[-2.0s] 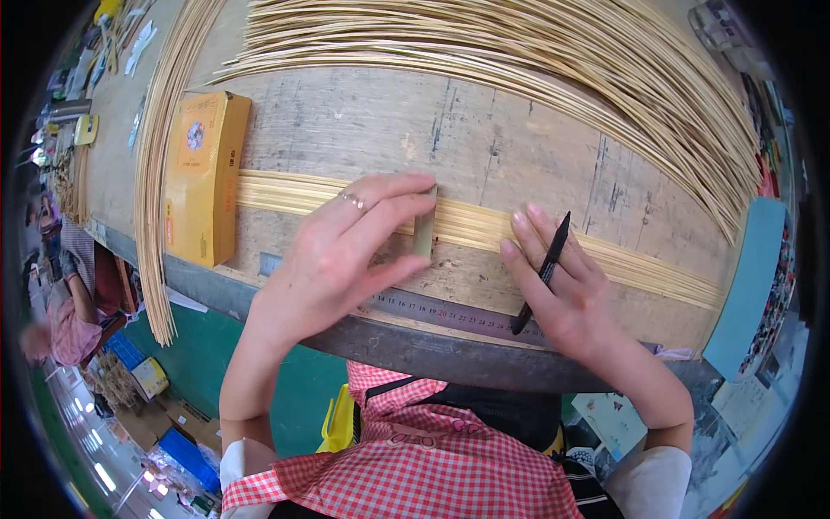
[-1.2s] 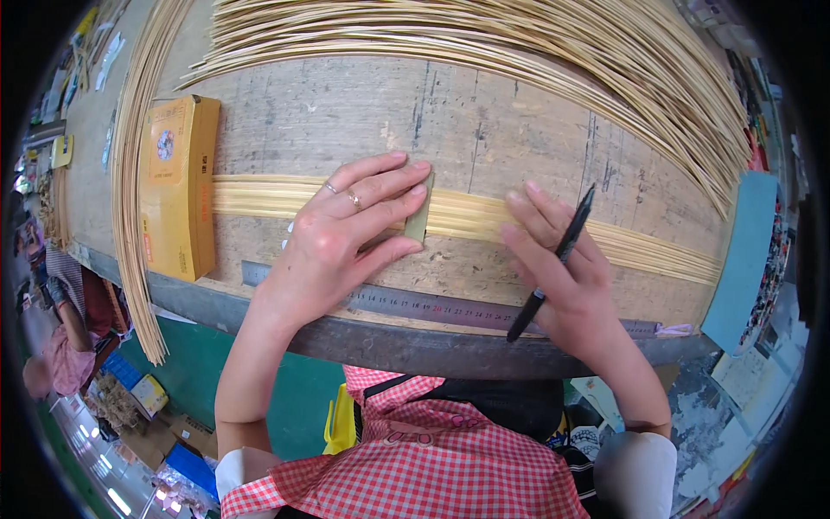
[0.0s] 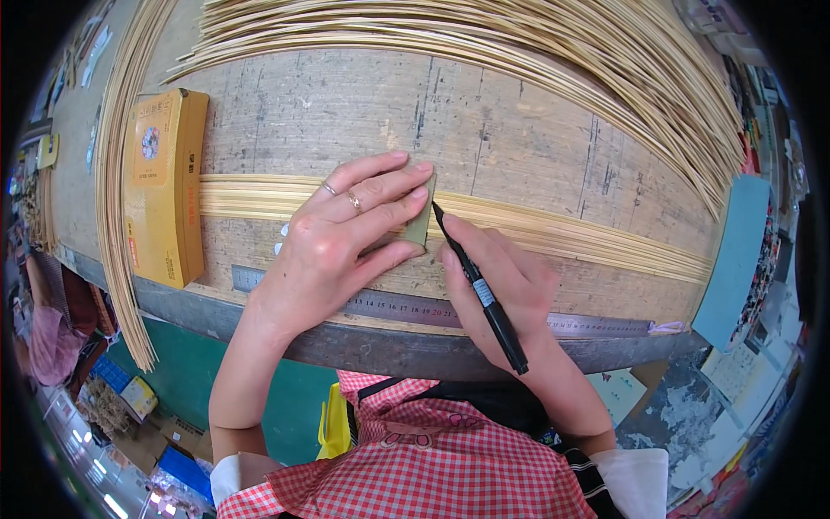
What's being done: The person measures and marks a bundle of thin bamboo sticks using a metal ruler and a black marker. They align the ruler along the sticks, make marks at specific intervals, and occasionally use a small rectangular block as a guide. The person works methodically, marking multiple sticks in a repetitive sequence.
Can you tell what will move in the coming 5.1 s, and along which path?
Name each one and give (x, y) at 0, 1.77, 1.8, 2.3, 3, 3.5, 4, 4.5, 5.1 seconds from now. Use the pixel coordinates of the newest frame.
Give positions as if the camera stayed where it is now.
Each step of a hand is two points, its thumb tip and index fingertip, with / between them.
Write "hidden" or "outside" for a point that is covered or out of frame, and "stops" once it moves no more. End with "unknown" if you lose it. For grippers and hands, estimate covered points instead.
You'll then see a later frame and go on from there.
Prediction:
black marker: (480, 287) (602, 281) (600, 281) (594, 274) (612, 278) (652, 287) (606, 286) (595, 311) (671, 288)
small olive-green guide block: (419, 218) (399, 214) (397, 213) (551, 249) (552, 240) stops
small bundle of thin bamboo sticks: (460, 214) (501, 227) (503, 227) (565, 234) stops
left hand: (404, 254)/(425, 197) (385, 251)/(406, 195) (383, 251)/(406, 196) (532, 275)/(565, 238) (535, 271)/(557, 235) stops
right hand: (445, 257)/(449, 216) (592, 274)/(588, 246) (591, 274)/(587, 246) (587, 273)/(584, 244) (593, 271)/(598, 238) (655, 278)/(630, 218) (584, 259)/(592, 234) (576, 283)/(582, 258) (646, 268)/(654, 240)

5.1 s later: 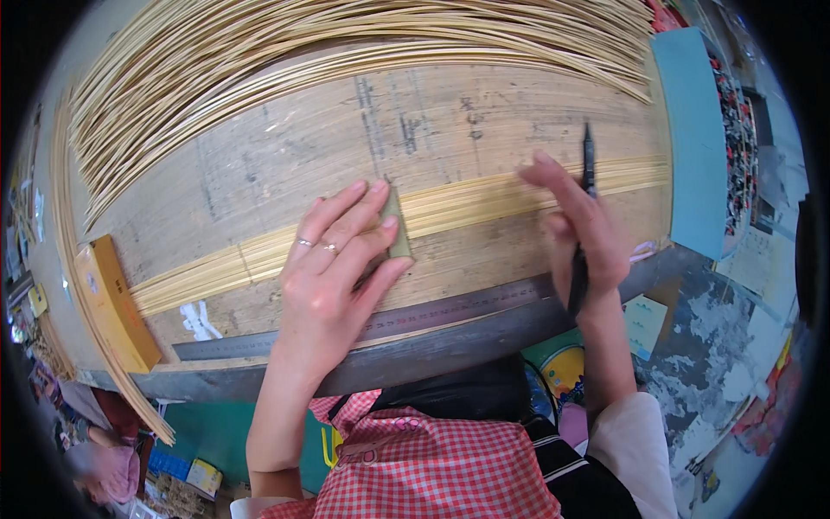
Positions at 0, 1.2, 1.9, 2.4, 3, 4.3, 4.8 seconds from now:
black marker: (585, 218) (590, 213) (656, 244) (602, 219) (611, 257) (609, 240) (595, 302)
small olive-green guide block: (396, 226) (542, 191) (545, 188) (546, 189) (546, 189) hidden (524, 302)
left hand: (397, 263)/(388, 226) (529, 218)/(537, 185) (528, 220)/(536, 187) (526, 220)/(537, 187) (524, 217)/(536, 186) (511, 334)/(529, 304) (308, 247)/(296, 179)
right hand: (543, 205)/(525, 170) (581, 213)/(569, 173) (627, 213)/(621, 154) (573, 190)/(565, 174) (580, 224)/(578, 213) (577, 223)/(590, 183) (576, 287)/(581, 255)

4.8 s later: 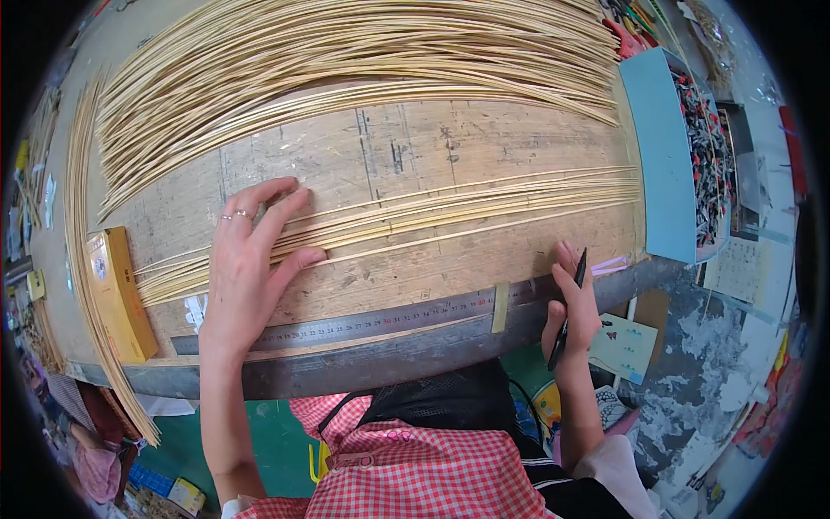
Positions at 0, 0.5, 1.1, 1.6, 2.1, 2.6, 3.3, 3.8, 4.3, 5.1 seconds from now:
black marker: (569, 309) (573, 308) (584, 299) (580, 299) (564, 300) (319, 254) (509, 192) (377, 289) (370, 324) outside
small bundle of thin bamboo sticks: (396, 217) (385, 213) (312, 243) (71, 330) hidden hidden hidden hidden hidden hidden
black marker cap: hidden hidden hidden hidden hidden (303, 357) (303, 350) (301, 354) (322, 374) hidden
left hand: (307, 254)/(302, 193) (303, 243)/(299, 224) (322, 249)/(319, 234) (107, 370)/(92, 345) (93, 324)/(85, 317) (328, 340)/(311, 307) (308, 360)/(313, 351) (313, 359)/(304, 350) (301, 381)/(326, 405) (293, 322)/(288, 323)
right hand: (550, 295)/(554, 266) (561, 294)/(560, 265) (577, 285)/(575, 254) (576, 286)/(576, 258) (551, 280)/(562, 266) (290, 273)/(315, 266) (420, 170)/(336, 219) (287, 326)/(304, 320) (315, 375)/(319, 361) (626, 22)/(624, 19)

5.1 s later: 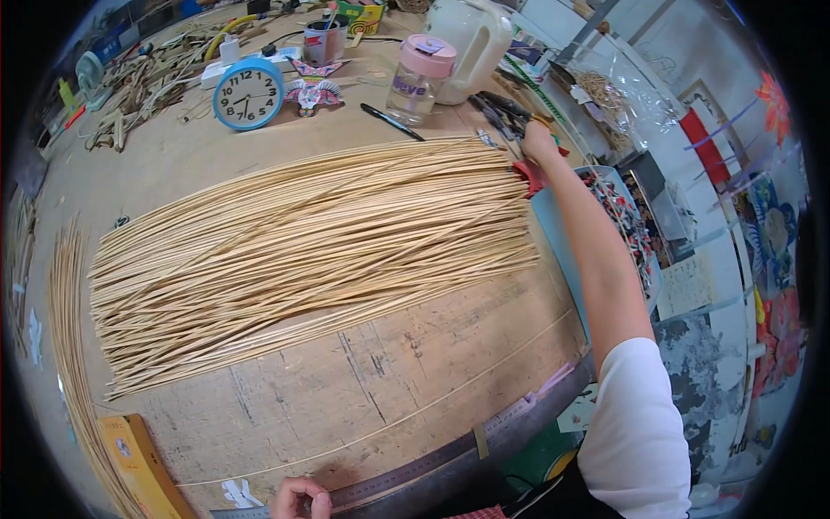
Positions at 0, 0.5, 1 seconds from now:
left hand: (323, 488)/(319, 490) (325, 494)/(321, 495) (303, 479)/(273, 463)
right hand: (527, 138)/(524, 134) (532, 143)/(534, 137) (458, 400)/(454, 399)

